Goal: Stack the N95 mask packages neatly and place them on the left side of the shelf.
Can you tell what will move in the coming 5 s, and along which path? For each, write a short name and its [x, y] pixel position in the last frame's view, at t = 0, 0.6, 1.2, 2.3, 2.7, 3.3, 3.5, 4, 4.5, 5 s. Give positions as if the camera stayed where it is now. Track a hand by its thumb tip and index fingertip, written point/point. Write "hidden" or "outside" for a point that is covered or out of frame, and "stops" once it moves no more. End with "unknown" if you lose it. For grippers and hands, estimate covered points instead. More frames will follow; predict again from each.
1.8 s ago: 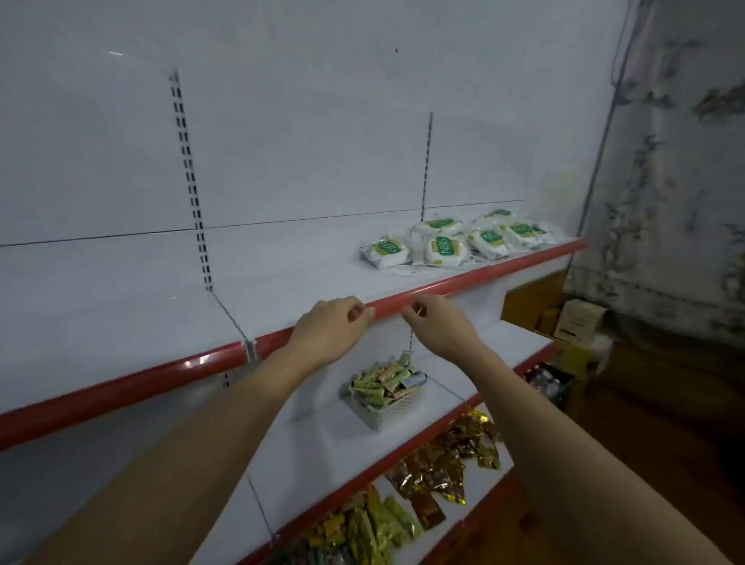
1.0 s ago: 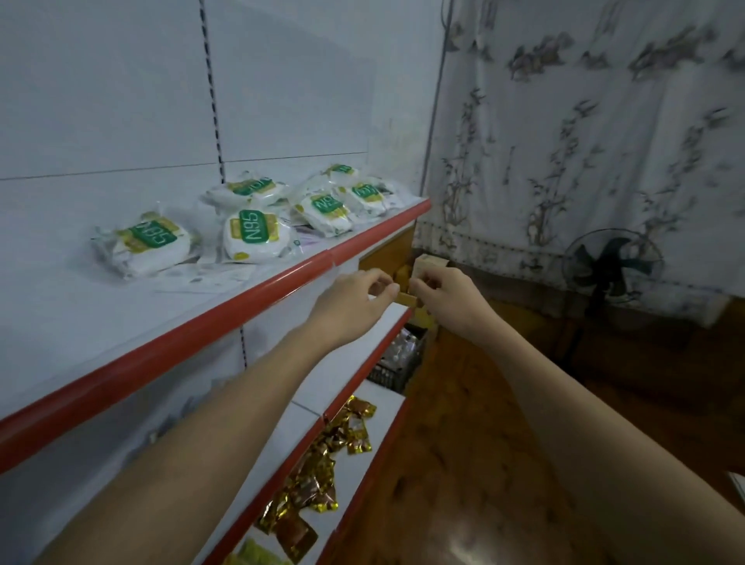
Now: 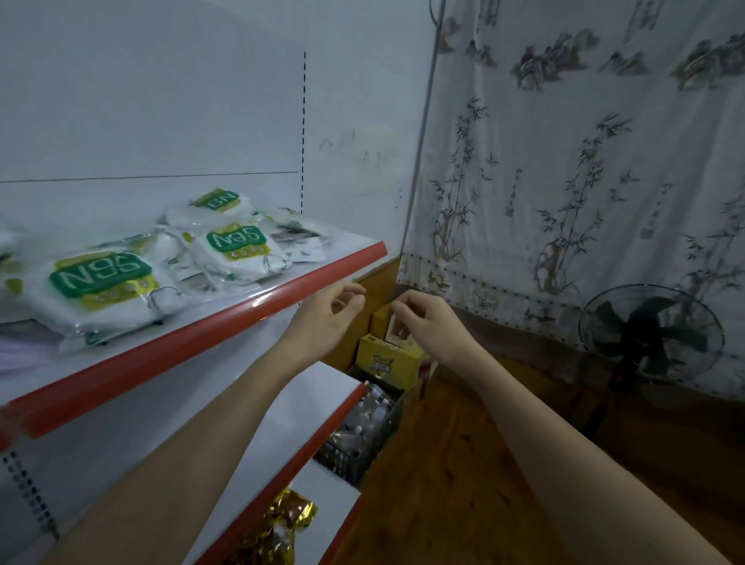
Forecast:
N95 mask package: [291, 222] [291, 222] [281, 225] [173, 142] [144, 158] hidden hidden hidden hidden hidden
N95 mask package: [213, 206] [213, 206] [213, 206] [213, 206] [235, 188] [203, 176] [147, 161] [153, 166] [187, 179] [129, 169]
N95 mask package: [236, 249] [236, 249] [236, 249] [236, 249] [236, 249] [236, 249] [236, 249] [265, 201] [238, 190] [172, 156]
N95 mask package: hidden hidden hidden hidden [282, 200] [282, 200] [282, 200] [266, 208] [252, 216] [239, 223]
left hand: [363, 298]/[368, 293] [340, 229]/[343, 226] [306, 218]/[299, 204] [196, 143]/[175, 142] [164, 159]/[140, 150] [221, 186]/[172, 172] [175, 172]/[118, 160] [183, 178]/[127, 160] [240, 195]/[190, 174] [181, 173]/[122, 153]
right hand: [393, 304]/[388, 317] [350, 229]/[349, 233] [304, 236]/[291, 213] [245, 168]/[245, 166] [238, 172]/[238, 153] [231, 163]/[239, 140] [242, 184]/[237, 183] [268, 183]/[264, 166] [243, 165]/[245, 152] [221, 234]/[212, 223]

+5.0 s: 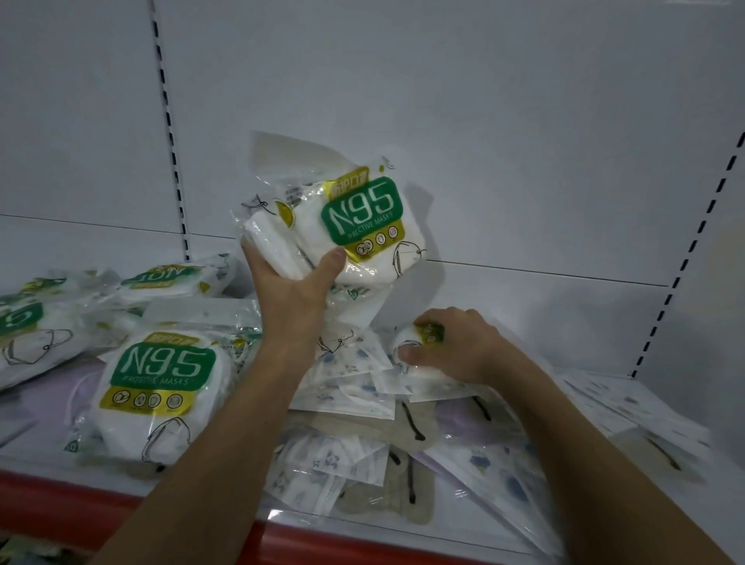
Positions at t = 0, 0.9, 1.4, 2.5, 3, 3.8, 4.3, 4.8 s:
N95 mask package: [359, 227] [342, 216] [413, 229] hidden hidden hidden hidden hidden
N95 mask package: [428, 347] [412, 257] [472, 244] outside outside hidden hidden hidden
N95 mask package: [157, 390] [157, 390] [157, 390] [167, 396] [190, 204] outside outside hidden
left hand: [341, 252]/[274, 217] [386, 257]/[343, 235] [453, 209]/[358, 204] outside outside outside unknown
right hand: [395, 352]/[413, 327] [454, 235]/[484, 200] [454, 247]/[434, 274] [124, 421]/[188, 344] [229, 211]/[218, 201] outside outside unknown

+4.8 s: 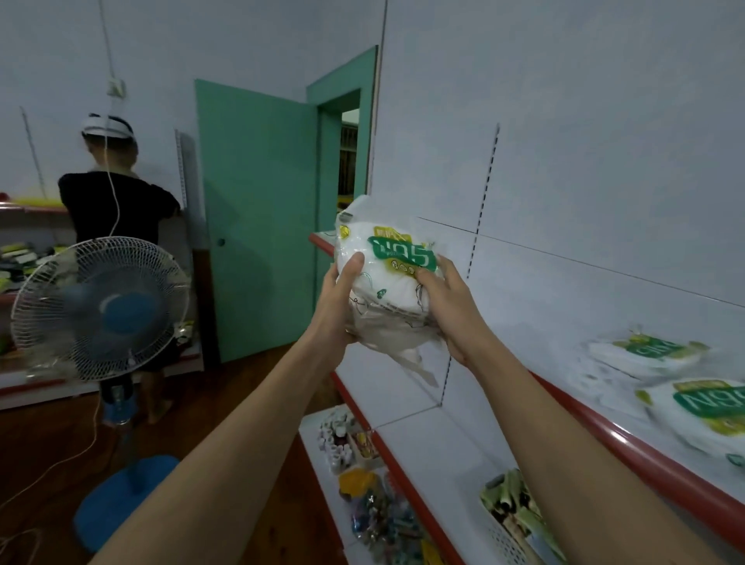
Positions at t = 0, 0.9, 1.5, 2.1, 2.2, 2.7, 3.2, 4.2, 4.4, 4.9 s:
N95 mask package: [390, 266] [370, 199] [387, 202] [397, 216] [397, 215] [391, 213] [396, 212] [389, 213] stops
left hand: [367, 254]/[364, 263] [354, 195]/[369, 206] [376, 199]/[390, 210] [387, 208]/[401, 222] [389, 210]/[402, 223] [388, 213]/[398, 211] [387, 214]/[397, 205] [386, 215]/[389, 208] [383, 212]/[379, 201] [392, 196]/[398, 194]
right hand: [414, 267]/[419, 251] [382, 198]/[384, 192] [395, 202]/[406, 201] [406, 216]/[421, 220] [404, 214]/[420, 208] [404, 206]/[413, 212] [418, 207]/[433, 220] [407, 214]/[409, 232] [417, 215]/[425, 227] [404, 207]/[403, 215]

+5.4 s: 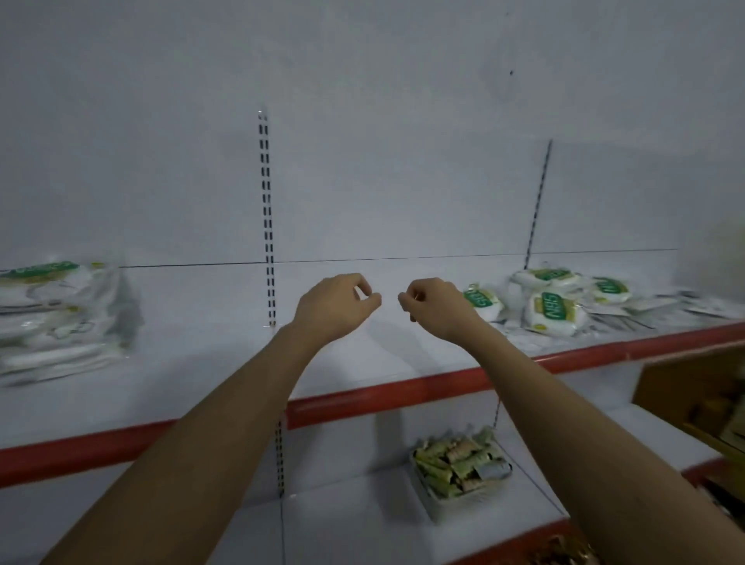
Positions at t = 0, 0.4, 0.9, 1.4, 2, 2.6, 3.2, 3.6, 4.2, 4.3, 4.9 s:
N95 mask package: [554, 312] [554, 312] [563, 314] [544, 263] [475, 256] [478, 249] [505, 241] [528, 222] [540, 230] hidden hidden
N95 mask package: [481, 303] [481, 303] [481, 303] [481, 303] [476, 312] [522, 245] [509, 267] [537, 233] [547, 246] hidden hidden
N95 mask package: [547, 278] [547, 278] [547, 278] [547, 278] [547, 278] [547, 278] [547, 278] [534, 290] [586, 236] [566, 255] [525, 243]
left hand: [381, 292]/[372, 294] [506, 314]/[504, 317] [543, 275]/[542, 277] [533, 249]/[512, 244] [465, 255]/[454, 245] [468, 245]/[464, 239] [520, 262]/[495, 246] [540, 236]/[521, 230] [562, 242]/[518, 232] [580, 245]/[541, 239] [550, 252]/[522, 235]
right hand: [401, 294]/[408, 312] [523, 318]/[527, 323] [551, 325]/[557, 296] [547, 280]/[544, 253] [485, 311]/[485, 293] [534, 241]/[538, 228] [520, 245]/[518, 232] [554, 281]/[552, 273] [612, 229]/[619, 223] [588, 244]/[597, 236] [572, 303]/[556, 291]

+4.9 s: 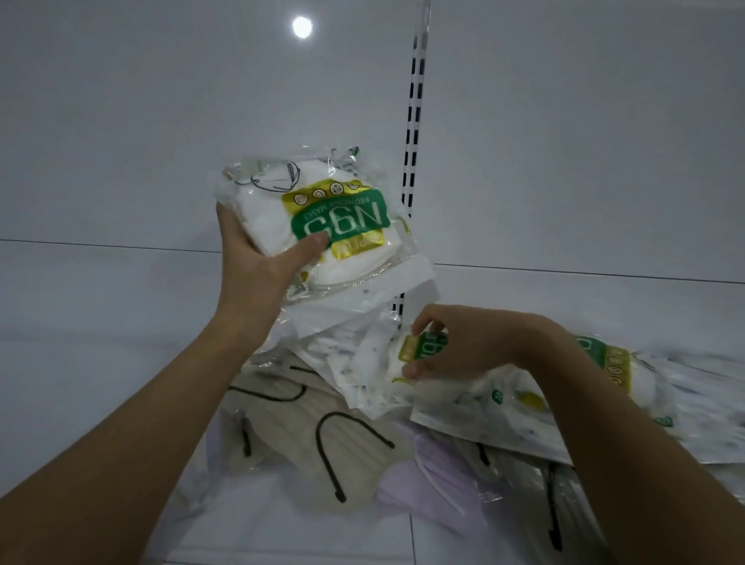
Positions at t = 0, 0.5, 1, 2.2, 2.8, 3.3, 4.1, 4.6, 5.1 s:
N95 mask package: [326, 224] [373, 236] hidden hidden hidden hidden hidden hidden hidden
N95 mask package: [433, 355] [495, 165] [408, 271] [424, 322] hidden hidden hidden hidden hidden
N95 mask package: [605, 375] [605, 375] [605, 375] [555, 268] [420, 261] [417, 257] [259, 234] outside outside
left hand: [325, 242]/[268, 199] [372, 254]/[325, 207] [390, 310]/[369, 245] [417, 332]/[363, 233] [382, 272]/[333, 208] [332, 225]/[312, 195] [198, 236]/[173, 196] unknown
right hand: [398, 374]/[411, 337] [505, 174]/[515, 170] [429, 223]/[439, 181] [566, 215]/[573, 197] [431, 205]/[496, 181] [437, 216]/[475, 200] [293, 193]/[347, 149] outside outside

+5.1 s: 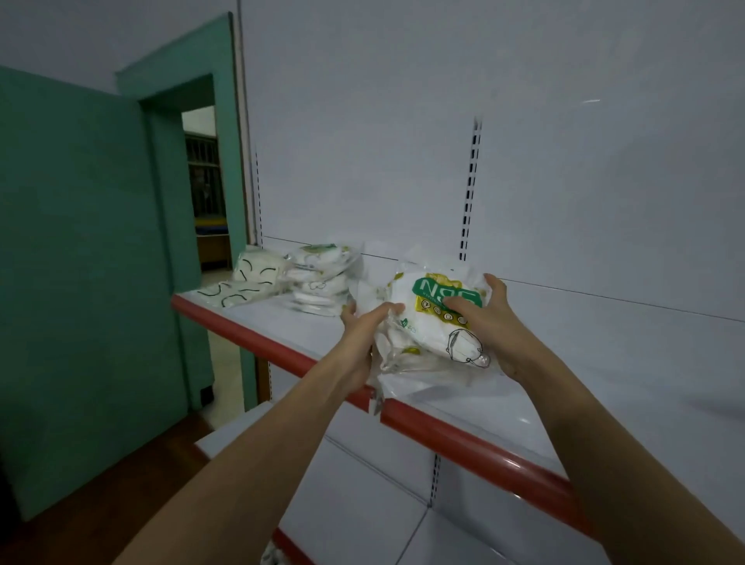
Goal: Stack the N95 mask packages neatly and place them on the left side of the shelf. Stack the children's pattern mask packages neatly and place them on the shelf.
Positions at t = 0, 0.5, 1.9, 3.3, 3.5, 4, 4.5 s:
N95 mask package: [435, 309] [401, 286] [383, 273] [360, 263] [360, 263] hidden hidden
left hand: [406, 308]/[365, 303] [373, 277]/[378, 286] [368, 336]/[384, 272] [447, 317]/[453, 306] [506, 350]/[509, 342] outside outside
right hand: [444, 295]/[483, 267] [401, 276]/[433, 271] [406, 314]/[404, 314] [468, 300]/[471, 320] [537, 348]/[546, 377] outside outside

